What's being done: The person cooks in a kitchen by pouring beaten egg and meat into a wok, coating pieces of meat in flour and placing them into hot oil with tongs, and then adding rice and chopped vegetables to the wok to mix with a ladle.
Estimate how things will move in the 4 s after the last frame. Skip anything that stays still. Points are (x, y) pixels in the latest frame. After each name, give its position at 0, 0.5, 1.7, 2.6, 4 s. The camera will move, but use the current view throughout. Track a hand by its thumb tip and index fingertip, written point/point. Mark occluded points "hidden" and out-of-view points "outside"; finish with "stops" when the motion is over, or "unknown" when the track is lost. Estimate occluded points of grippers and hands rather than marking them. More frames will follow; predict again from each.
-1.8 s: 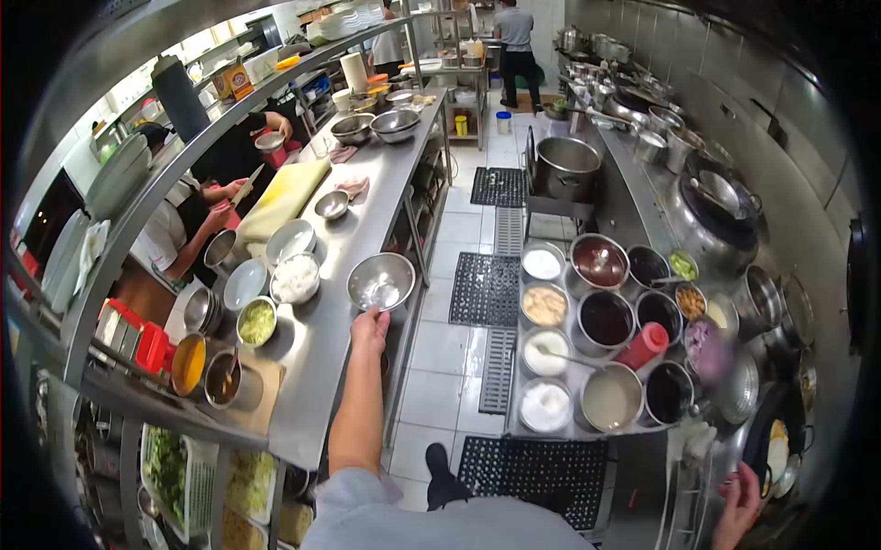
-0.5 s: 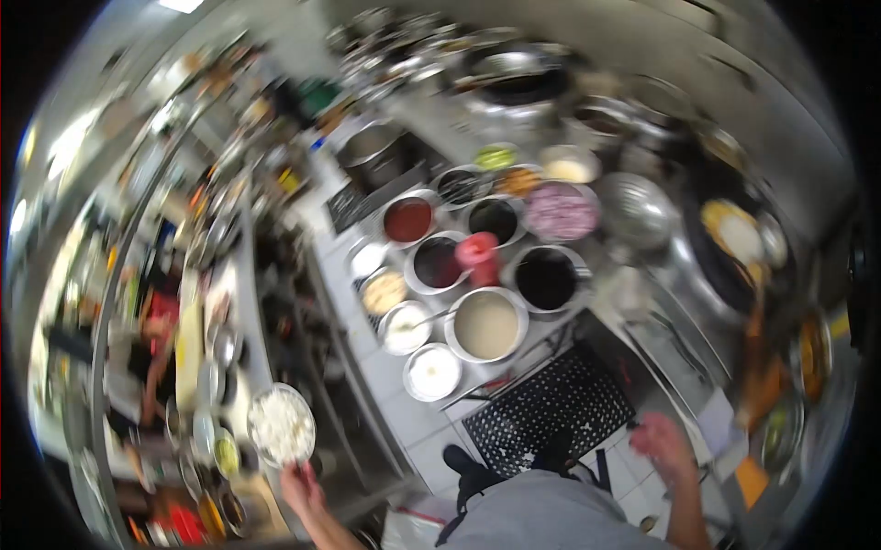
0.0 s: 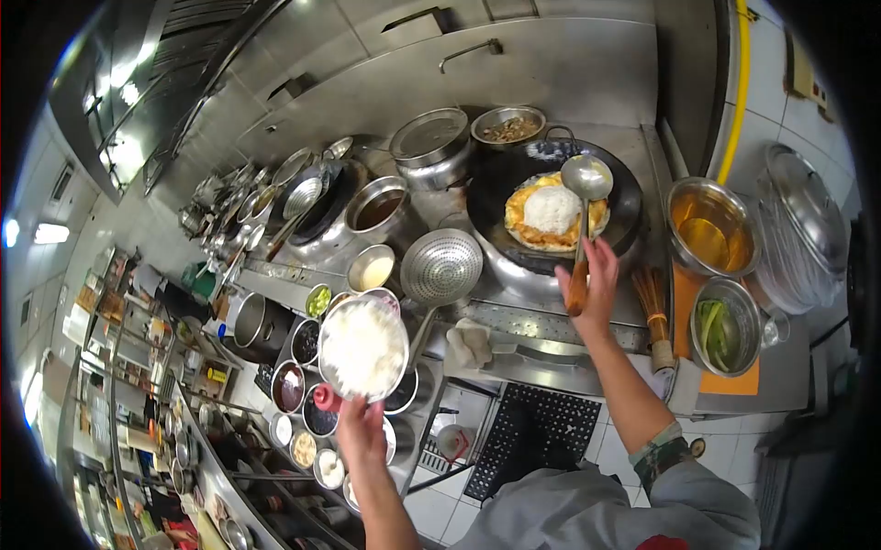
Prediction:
steel rice bowl: (363, 348) (437, 260) (437, 234) (433, 255) (536, 149)
ladle with wooden handle: (584, 227) (566, 114) (569, 133) (555, 111) (625, 67)
left hand: (356, 398)/(356, 390) (432, 284)/(432, 283) (569, 268)/(559, 269) (429, 280)/(421, 280) (516, 174)/(513, 173)
right hand: (565, 271)/(592, 238) (571, 27)/(584, 52) (546, 44)/(561, 57) (544, 49)/(559, 65) outside/(671, 13)

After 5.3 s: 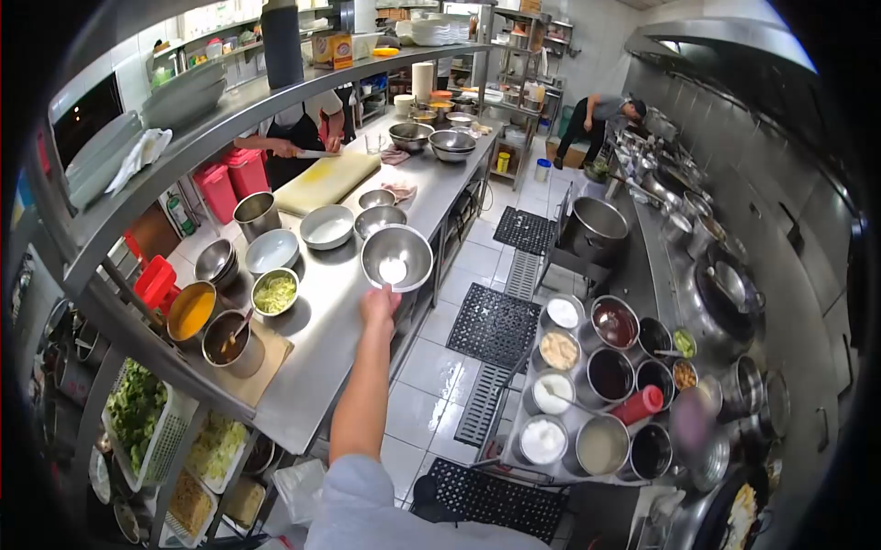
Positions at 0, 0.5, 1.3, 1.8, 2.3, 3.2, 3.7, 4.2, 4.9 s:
small steel vegetable bowl: (275, 293) (275, 293) (449, 346) (723, 461) (706, 459) stops
black wok: (736, 514) (736, 514) (736, 514) (736, 514) (739, 528) (739, 533) (737, 531) (737, 539) (738, 529)

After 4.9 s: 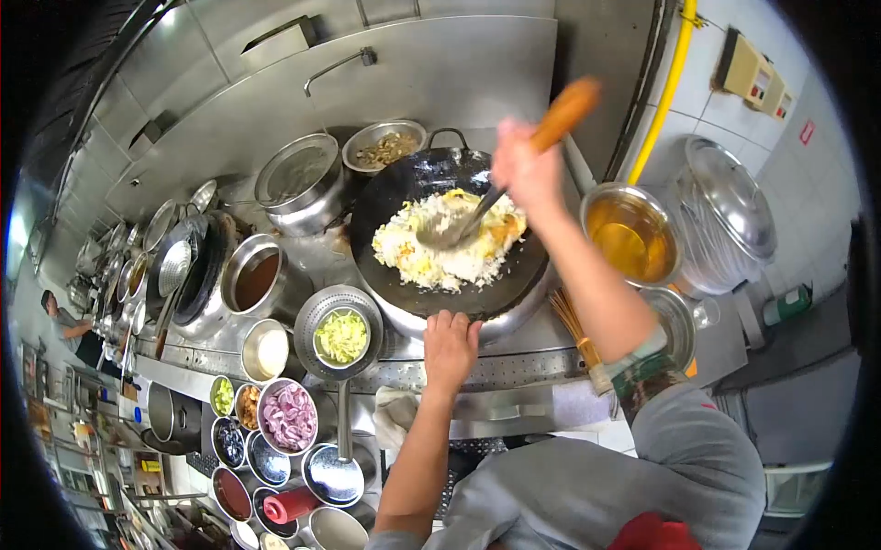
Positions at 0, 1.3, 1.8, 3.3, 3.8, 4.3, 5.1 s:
ladle with wooden handle: (498, 190) (498, 330) stops
black wok: (450, 234) (458, 238) (488, 236) (478, 232) (479, 234) (480, 235) (464, 241)
clear drinking glass: (705, 313) (710, 336) (713, 309) hidden hidden hidden hidden
left hand: (478, 325)/(467, 325) (471, 331)/(459, 334) (467, 330)/(458, 333) (452, 332)/(444, 321) unknown
right hand: (503, 120)/(508, 151) (679, 345)/(691, 330) (697, 308)/(719, 309) unknown

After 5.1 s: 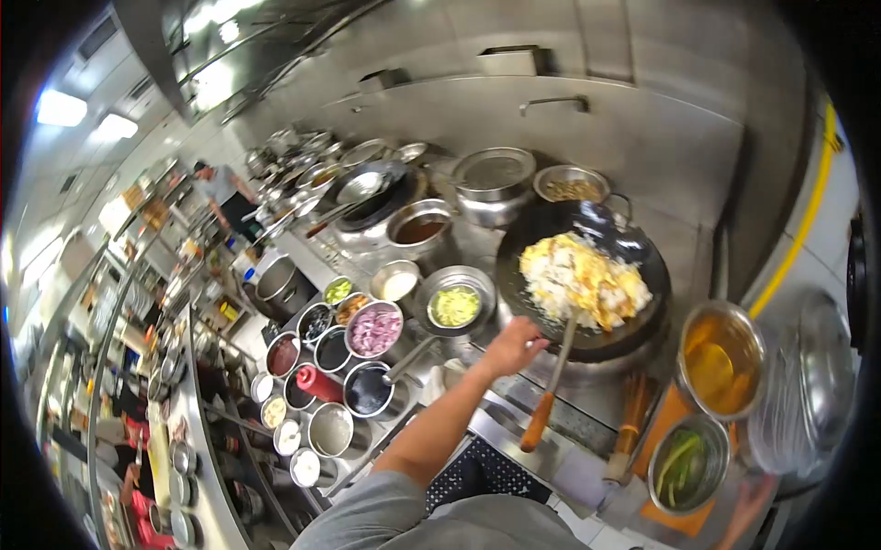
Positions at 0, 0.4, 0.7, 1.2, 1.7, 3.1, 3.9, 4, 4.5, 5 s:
ladle with wooden handle: (562, 360) (562, 360) (609, 291) (626, 264) (614, 233) (629, 247) (601, 223) (589, 238) (622, 254) (636, 245)
black wok: (581, 279) (558, 274) (544, 272) (550, 288) (569, 264) (562, 264) (562, 264) (562, 264) (562, 274) (561, 267)
left hand: (544, 344)/(538, 339) (541, 345)/(534, 339) (538, 343)/(531, 340) (522, 387)/(513, 381) (546, 346)/(540, 340) (496, 456)/(497, 451) (490, 452)/(494, 448) (508, 393)/(508, 374) (532, 377)/(524, 371) (544, 344)/(540, 333)
right hand: (751, 483)/(777, 472) (567, 397)/(587, 355) (596, 252)/(586, 272) (639, 195)/(639, 232) (625, 167)/(629, 190) (623, 181)/(633, 207) (593, 162)/(602, 192) (588, 176)/(594, 203) (625, 180)/(631, 209) (639, 181)/(644, 216)

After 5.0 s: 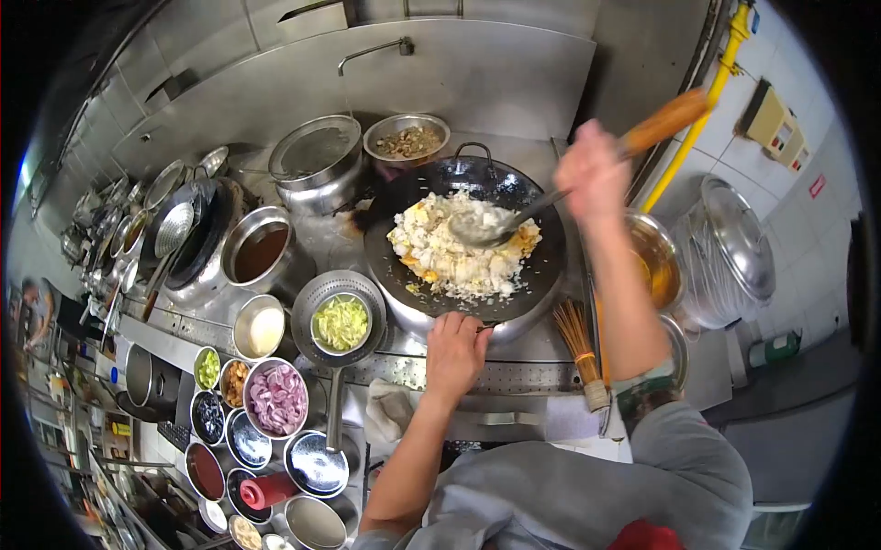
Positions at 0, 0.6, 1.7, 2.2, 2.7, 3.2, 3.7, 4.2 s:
small steel vegetable bowl: (340, 323) (340, 323) (340, 323) (340, 323) (340, 323) (341, 322) (343, 319) (387, 255)
ladle with wooden handle: (557, 194) (560, 194) (499, 183) (564, 208) (520, 188) (473, 168) (547, 170) (529, 202)
black wok: (465, 241) (472, 268) (462, 239) (471, 271) (462, 240) stops
left hand: (488, 335)/(478, 325) (506, 358)/(494, 353) (480, 336)/(471, 334) (486, 399)/(477, 396) (452, 331)/(440, 314) (329, 338)/(317, 337) (326, 340)/(328, 344) (364, 290)/(363, 298)
right hand: (571, 127)/(580, 166) (550, 109)/(573, 135) (501, 108)/(518, 134) (574, 139)/(583, 176) (526, 127)/(536, 153) (456, 103)/(474, 126) (554, 110)/(567, 145) (517, 154)/(524, 182)

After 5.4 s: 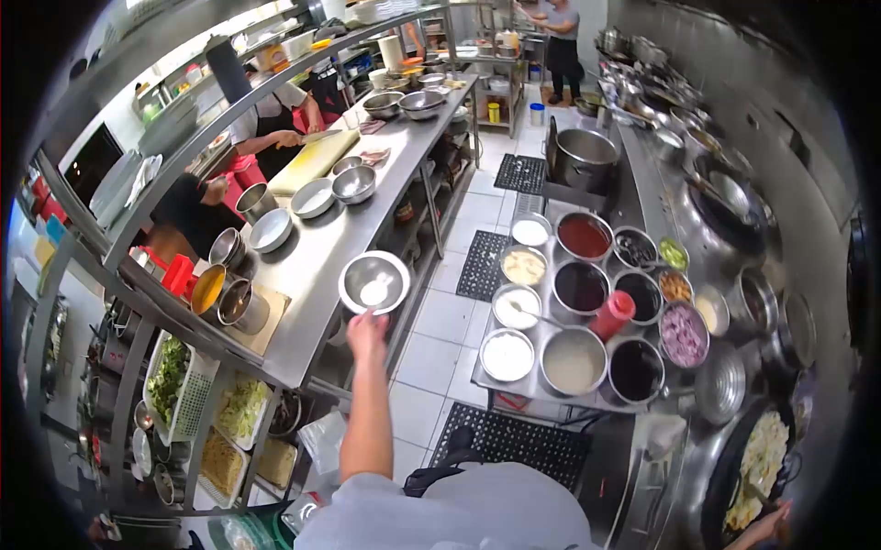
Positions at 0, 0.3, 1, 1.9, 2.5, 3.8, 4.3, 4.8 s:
small steel vegetable bowl: (374, 283) (317, 273) hidden hidden hidden hidden hidden hidden
black wok: (754, 470) (754, 470) (754, 470) (748, 484) (750, 475) (753, 476) (751, 479) (739, 485)
left hand: (371, 308)/(370, 310) (321, 288)/(321, 291) (479, 229)/(484, 224) (721, 521)/(725, 513) (726, 503)/(734, 496) (727, 501)/(734, 493) (726, 512)/(735, 503) (717, 508)/(723, 501)

